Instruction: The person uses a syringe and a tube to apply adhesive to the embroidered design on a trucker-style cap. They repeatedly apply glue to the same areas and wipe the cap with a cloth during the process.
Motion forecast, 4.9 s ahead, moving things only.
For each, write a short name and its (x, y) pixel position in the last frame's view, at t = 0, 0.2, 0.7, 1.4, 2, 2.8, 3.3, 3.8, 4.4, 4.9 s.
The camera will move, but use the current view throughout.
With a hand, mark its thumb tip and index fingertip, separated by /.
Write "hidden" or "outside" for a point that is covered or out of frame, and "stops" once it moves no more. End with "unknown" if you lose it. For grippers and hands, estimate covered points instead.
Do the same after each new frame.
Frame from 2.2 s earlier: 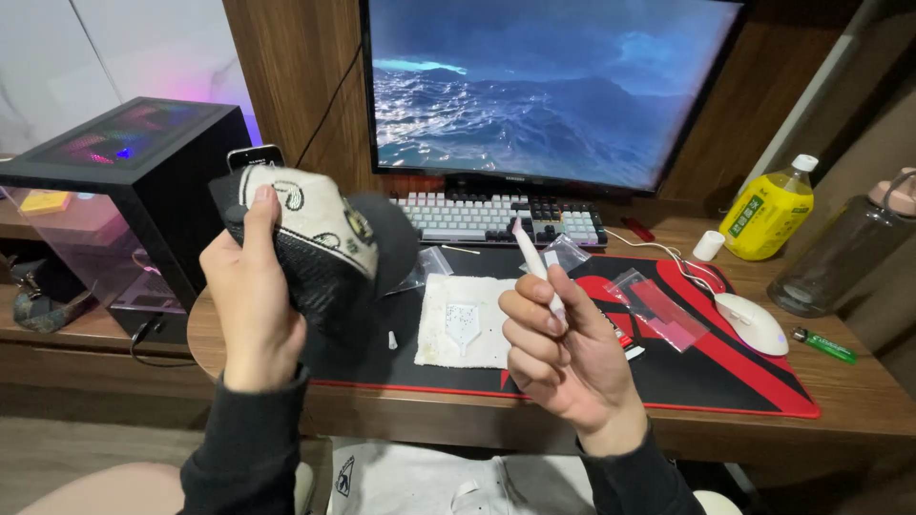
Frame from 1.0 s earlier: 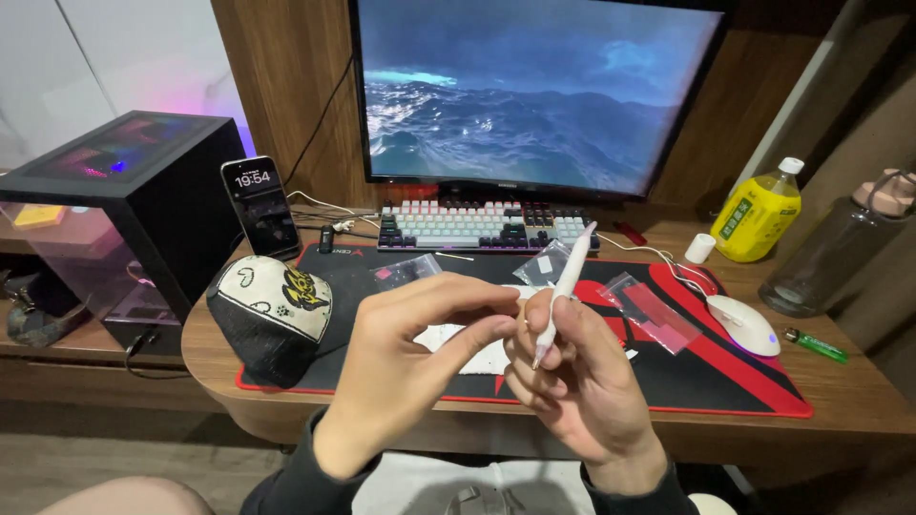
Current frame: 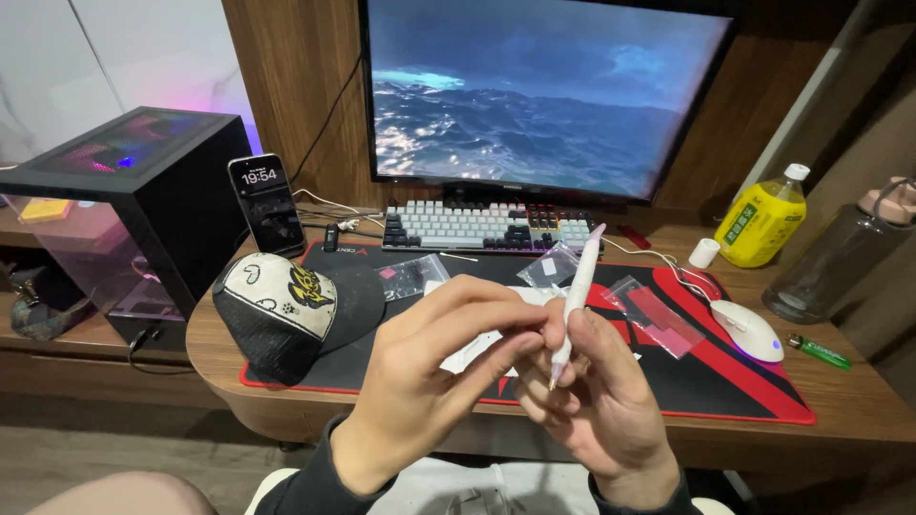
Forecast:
white applicator pen with pink ends: (575, 303) (574, 302) (635, 277) (610, 247) (613, 267) (599, 334) (593, 377) (588, 391) (637, 367) (624, 354)
left hand: (525, 339)/(536, 313) (529, 345)/(535, 326) (520, 322)/(518, 314) (433, 319)/(430, 319) (421, 311)/(424, 300) (539, 349)/(540, 333) (548, 402)/(537, 386) (555, 428)/(544, 411) (504, 335)/(498, 336) (491, 319)/(487, 324)
right hand: (576, 318)/(552, 353) (572, 316)/(552, 348) (584, 310)/(560, 315) (590, 240)/(543, 264) (575, 268)/(557, 271) (594, 347)/(582, 331) (585, 397)/(603, 384) (610, 410)/(611, 403) (575, 362)/(574, 366) (553, 341)/(554, 344)

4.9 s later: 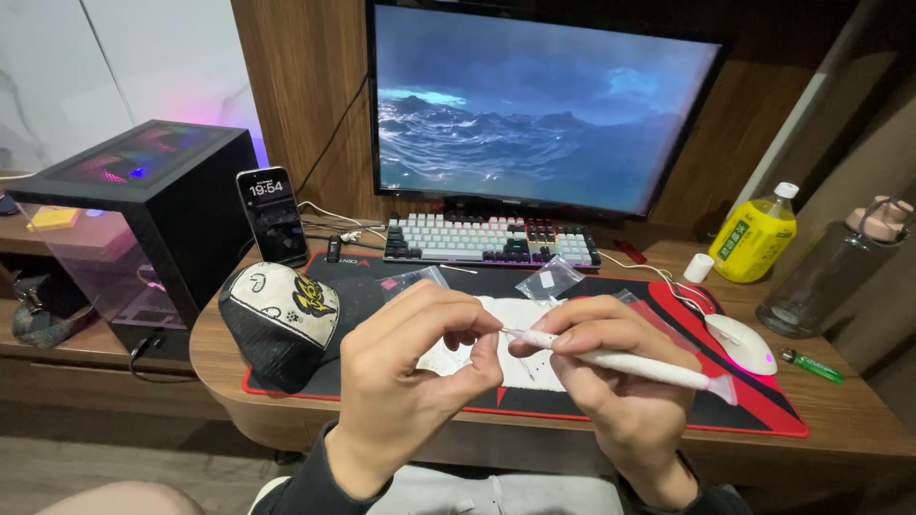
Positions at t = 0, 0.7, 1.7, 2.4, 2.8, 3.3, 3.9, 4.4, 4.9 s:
white applicator pen with pink ends: (623, 362) (617, 359) (667, 327) (421, 298) (508, 284) (527, 275) (571, 301) (739, 386) (685, 441)
small pink wax square: (388, 283) (388, 283) (388, 283) hidden hidden hidden (526, 300) (547, 317) (551, 325)
left hand: (495, 327)/(491, 332) (491, 330)/(488, 332) (514, 334)/(527, 333) (397, 246)/(437, 249) (424, 248)/(422, 234) (379, 274)/(379, 273) (516, 291)/(522, 295) (541, 333)/(537, 319) (543, 334)/(549, 326)
right hand: (554, 349)/(555, 352) (552, 353)/(550, 337) (640, 330)/(622, 310) (463, 343)/(472, 288) (511, 295)/(490, 290) (530, 281)/(517, 265) (583, 302)/(564, 241) (675, 355)/(630, 319) (585, 375)/(598, 354)

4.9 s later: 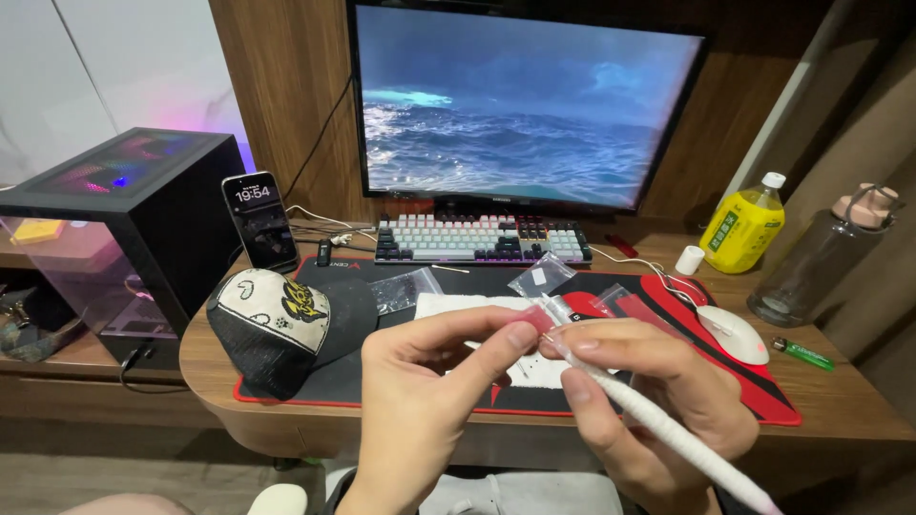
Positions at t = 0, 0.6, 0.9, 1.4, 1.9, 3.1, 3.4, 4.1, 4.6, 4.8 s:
white applicator pen with pink ends: (670, 432) (655, 443) (654, 442) (655, 440) (654, 435) (683, 354) (654, 336) (638, 339) (652, 349) (654, 351)
small pink wax square: (534, 320) (526, 320) (528, 323) (529, 326) (527, 323) (520, 317) (526, 332) (541, 354) stops
left hand: (528, 330)/(534, 322) (521, 329)/(533, 328) (524, 332)/(536, 329) (529, 338)/(538, 332) (525, 337)/(535, 328) (518, 323)/(535, 331) (521, 336)/(540, 350) (536, 369)/(551, 366) (534, 368)/(546, 368) (536, 368)/(543, 372)
right hand: (570, 370)/(583, 348) (558, 373)/(570, 354) (555, 363)/(571, 350) (557, 360)/(572, 349) (552, 355)/(571, 342) (605, 341)/(602, 327) (614, 339)/(601, 332) (631, 344)/(617, 348) (628, 357)/(617, 342) (628, 359)/(616, 342)

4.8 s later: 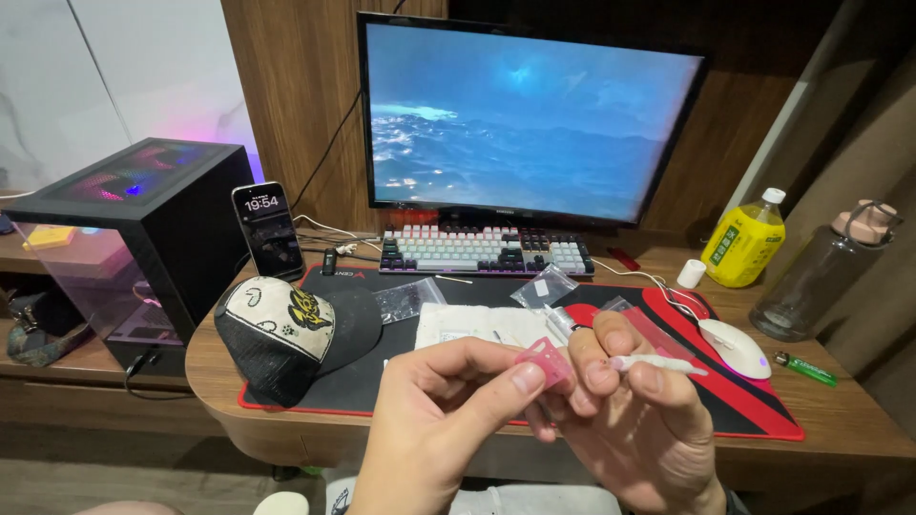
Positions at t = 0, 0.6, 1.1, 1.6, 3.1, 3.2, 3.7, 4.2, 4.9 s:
black and cream trucker cap: (292, 333) (292, 333) (292, 333) (292, 333) (279, 324) (279, 325) (289, 327) (390, 256) (540, 328)
white applicator pen with pink ends: (657, 365) (600, 322) (556, 319) (505, 308) (479, 308) (477, 309) (512, 298) (619, 275) (764, 378)
small pink wax square: (542, 366) (386, 285) (383, 286) stops
left hand: (540, 380)/(547, 384) (384, 284)/(372, 279) (398, 265)/(376, 279) (289, 382)/(322, 388) (201, 290)/(226, 313) (202, 288)/(222, 311) (248, 301)/(260, 303) (327, 231)/(338, 233) (502, 352)/(525, 381)
right hand: (632, 372)/(619, 355) (533, 313)/(531, 313) (500, 317)/(498, 314) (475, 323)/(474, 340) (455, 323)/(456, 331) (455, 323)/(455, 332) (480, 306)/(478, 313) (611, 277)/(595, 294) (653, 369)/(627, 360)

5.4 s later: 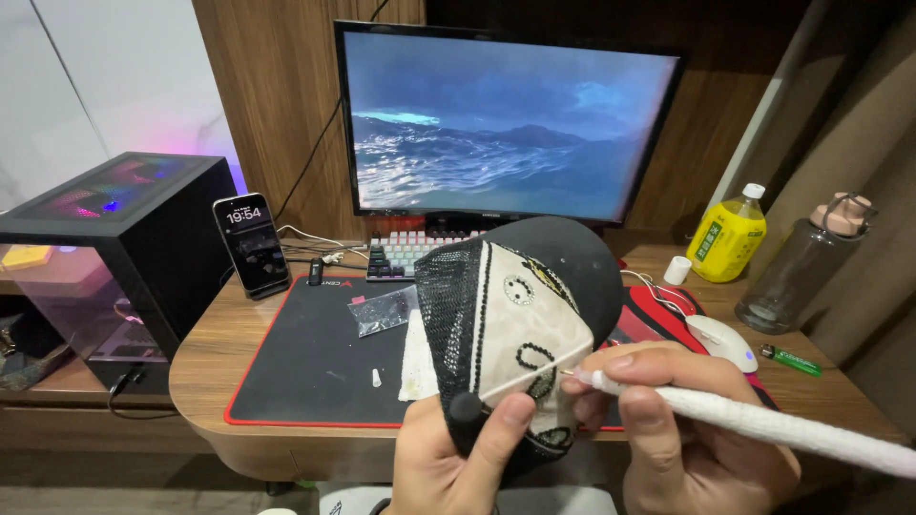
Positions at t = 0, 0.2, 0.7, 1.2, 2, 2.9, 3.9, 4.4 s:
white applicator pen with pink ends: (744, 419) (746, 425) (746, 430) (753, 418) (753, 386) (749, 389) (753, 385) (687, 301)
left hand: (522, 403)/(541, 392) (528, 411)/(540, 408) (528, 418)/(543, 397) (533, 428)/(542, 408) (538, 430)/(538, 406) (534, 428)/(537, 401) (538, 431)/(539, 405) (508, 375)/(526, 386)
right hand: (638, 387)/(622, 368) (638, 397)/(621, 372) (632, 396)/(615, 374) (643, 387)/(625, 373) (661, 387)/(632, 368) (646, 379)/(620, 367) (649, 385)/(625, 372) (648, 307)/(611, 322)

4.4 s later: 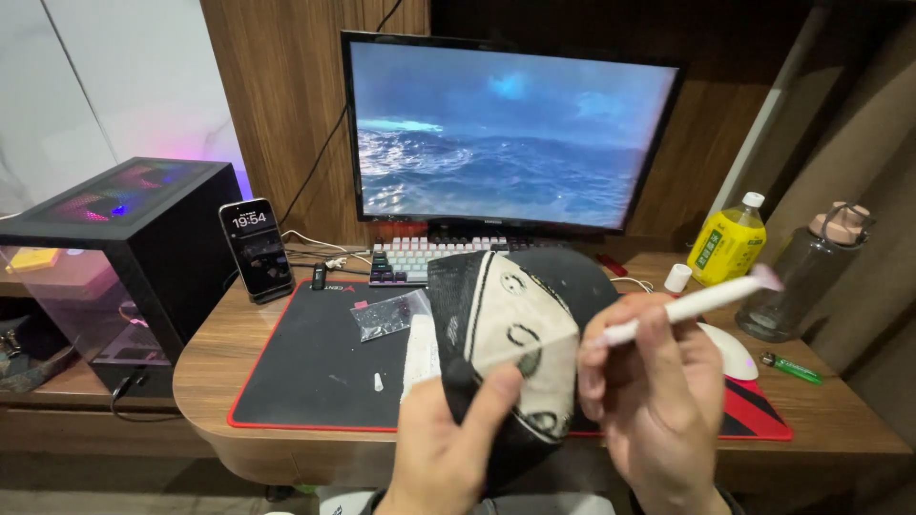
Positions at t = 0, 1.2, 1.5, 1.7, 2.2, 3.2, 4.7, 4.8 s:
black and cream trucker cap: (512, 343) (242, 284) (241, 283) (239, 284) (247, 287) (488, 369) stops
white applicator pen with pink ends: (687, 306) (470, 320) (467, 320) (465, 321) (466, 322) (633, 310) (686, 378) (687, 379)
left hand: (511, 378)/(529, 390) (159, 258)/(184, 247) (156, 260)/(182, 249) (154, 260)/(179, 250) (164, 261)/(186, 252) (458, 349)/(470, 351) (482, 390)/(485, 411) (482, 391)/(479, 417)
right hand: (649, 312)/(613, 326) (442, 335)/(443, 343) (440, 334)/(442, 343) (438, 336)/(440, 345) (438, 337)/(440, 345) (558, 305)/(547, 314) (571, 354)/(564, 365) (570, 356)/(562, 365)

